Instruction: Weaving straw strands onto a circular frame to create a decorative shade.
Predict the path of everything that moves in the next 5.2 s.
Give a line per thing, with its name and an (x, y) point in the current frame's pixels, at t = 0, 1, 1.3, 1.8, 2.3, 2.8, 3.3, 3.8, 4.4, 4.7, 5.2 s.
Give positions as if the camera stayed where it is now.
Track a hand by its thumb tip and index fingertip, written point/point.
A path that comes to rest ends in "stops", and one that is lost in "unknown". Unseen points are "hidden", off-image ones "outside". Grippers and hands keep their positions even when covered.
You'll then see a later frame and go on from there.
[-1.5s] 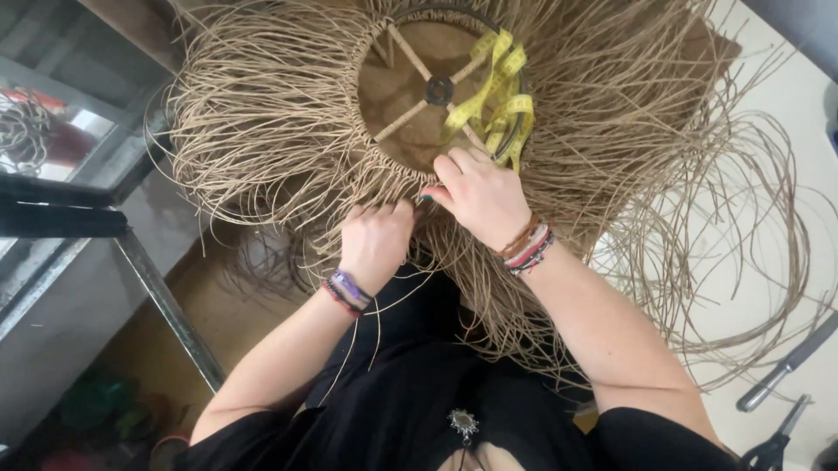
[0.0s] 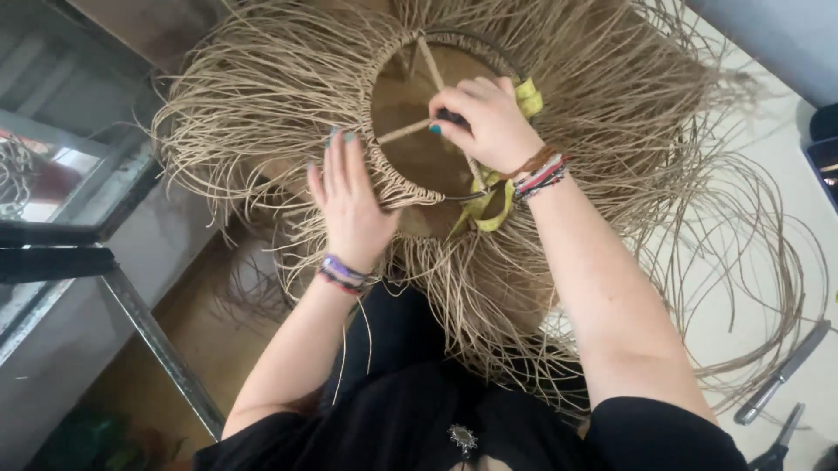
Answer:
long straw strand: hidden (645, 344) (667, 351) (691, 337) outside (689, 449) (714, 390) outside (702, 466) (693, 431) (702, 426)
left hand: (413, 204)/(354, 136) (631, 367)/(654, 365) (645, 340)/(662, 337) (631, 250)/(663, 258) (586, 366)/(598, 375) (672, 341)/(694, 345) (688, 289)/(699, 293) (671, 388)/(682, 401) (615, 246)/(631, 265) (705, 398)/(719, 397) (724, 426)/(744, 426)
right hand: (435, 123)/(436, 118) (656, 356)/(670, 345) (684, 361)/(680, 356) (733, 417)/(727, 409) (720, 386)/(692, 351) (687, 379)/(684, 358) (756, 454)/(750, 438) (714, 444)/(683, 434) outside (716, 444)/(687, 416) (681, 433)/(643, 432)

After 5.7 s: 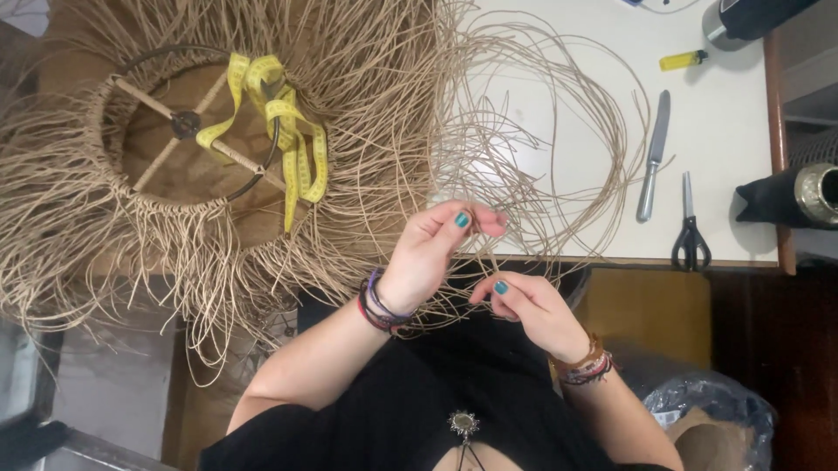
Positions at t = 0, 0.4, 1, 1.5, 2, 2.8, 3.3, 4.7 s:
long straw strand: (490, 259) (485, 255) (448, 258) (331, 317) (411, 259) (343, 266) (286, 232) (334, 279)
left hand: (469, 210)/(496, 209) (481, 216)/(490, 208) (313, 185)/(314, 180) (453, 303)/(459, 259) (343, 298)/(356, 295) (189, 314)/(170, 273) (254, 237)/(233, 190) outside/(56, 157)
right hand: (500, 279)/(477, 301) (490, 277)/(461, 289) (584, 297)/(573, 289) (462, 283)/(468, 285) (480, 238)/(474, 239) (403, 226)/(379, 229) (236, 171)/(238, 170) (283, 222)/(278, 232)

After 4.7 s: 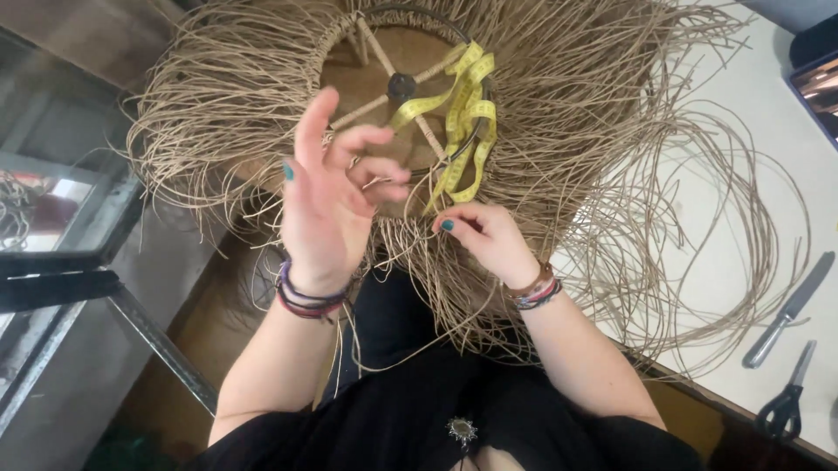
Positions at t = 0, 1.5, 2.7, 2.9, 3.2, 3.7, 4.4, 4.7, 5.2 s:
long straw strand: (432, 281) (418, 194) (350, 284) (345, 291) (345, 291) hidden hidden hidden hidden
long straw strand: hidden hidden hidden hidden (657, 273) (648, 266) (679, 289) (602, 439) outside
left hand: (291, 162)/(335, 96) (369, 87)/(385, 104) (302, 288)/(348, 266) (285, 298)/(329, 277) (333, 266)/(364, 243) (656, 228)/(673, 220) (579, 172)/(590, 196) (563, 341)/(573, 355) (667, 345)/(685, 337)
right hand: (444, 222)/(433, 228) (433, 221)/(433, 228) (405, 179)/(402, 167) (423, 211)/(416, 184) (656, 277)/(650, 266) (655, 289)/(647, 276) (802, 367)/(787, 342) (687, 310)/(686, 292) (622, 392)/(606, 395)

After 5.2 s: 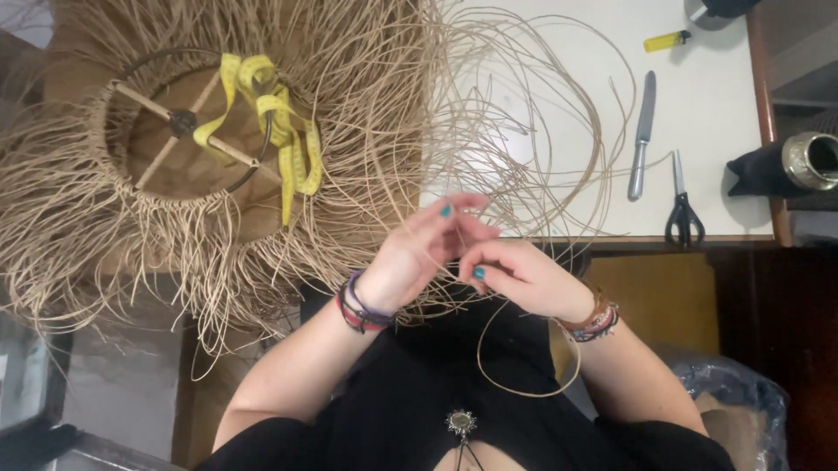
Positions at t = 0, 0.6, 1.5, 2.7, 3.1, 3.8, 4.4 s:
long straw strand: (511, 387) (480, 208) (564, 283) (400, 265) (411, 254) (344, 265) (271, 235)
left hand: (452, 209)/(487, 197) (338, 140)/(364, 143) (467, 193)/(502, 196) (348, 261)/(286, 198) (385, 275)/(390, 267) (301, 294)/(308, 301) (275, 269)/(278, 243)
right hand: (476, 270)/(464, 281) (555, 216)/(541, 230) (487, 257)/(463, 266) (456, 265)/(459, 268) (439, 249)/(446, 254) (383, 241)/(385, 239) (286, 210)/(263, 217)

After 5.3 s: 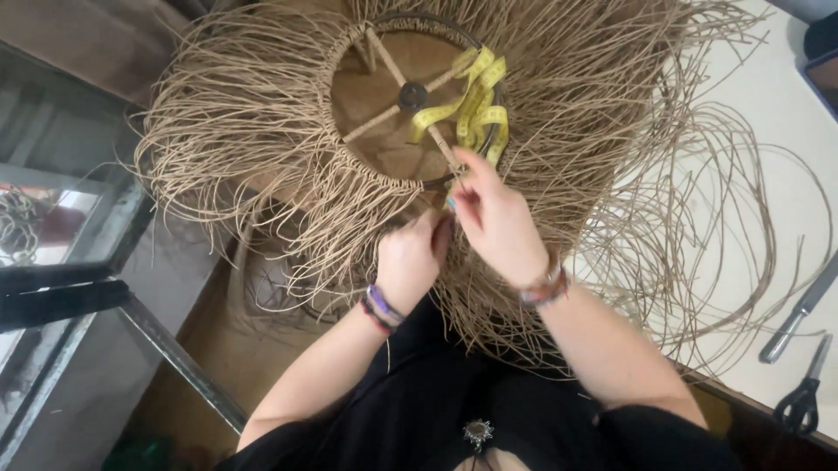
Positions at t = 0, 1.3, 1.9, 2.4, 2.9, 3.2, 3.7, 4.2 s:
long straw strand: (443, 216) (418, 260) (407, 258) (445, 196) (437, 193) (432, 239) (408, 223) (364, 271)
left hand: (450, 225)/(445, 222) (375, 288)/(386, 260) (450, 208)/(458, 196) (419, 130)/(426, 133) (408, 112)/(412, 123) (412, 243)/(439, 233) (407, 222)/(420, 232) (325, 268)/(358, 259)
right hand: (458, 196)/(456, 152) (462, 218)/(445, 222) (451, 216)/(442, 212) (455, 219)/(457, 221) (452, 224)/(456, 230) (427, 290)/(427, 291) (433, 182)/(439, 171) (435, 190)/(439, 172)

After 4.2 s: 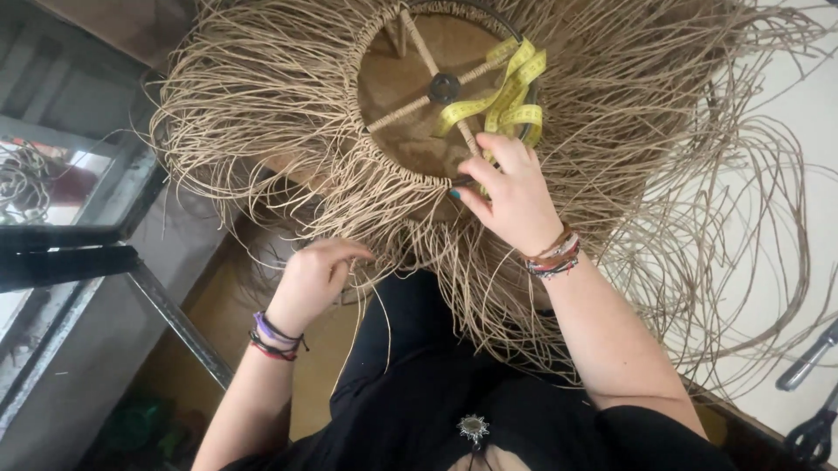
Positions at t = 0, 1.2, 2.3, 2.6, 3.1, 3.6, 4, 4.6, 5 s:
long straw strand: hidden (710, 309) (744, 300) (641, 426) (608, 460) outside (746, 444) (722, 443) (700, 416)
left hand: (336, 261)/(370, 255) (700, 252)/(711, 245) (667, 206)/(694, 225) (563, 235)/(588, 262) (537, 310)/(542, 329) (699, 451)/(716, 421) (675, 277)/(688, 307) (736, 388)/(761, 390) (735, 398)/(759, 406)
right hand: (457, 190)/(462, 173) (713, 355)/(712, 342) (795, 377)/(775, 360) outside (782, 337)/(760, 343) (745, 413)/(723, 432) outside (741, 442)/(723, 416) (697, 424)/(661, 415)

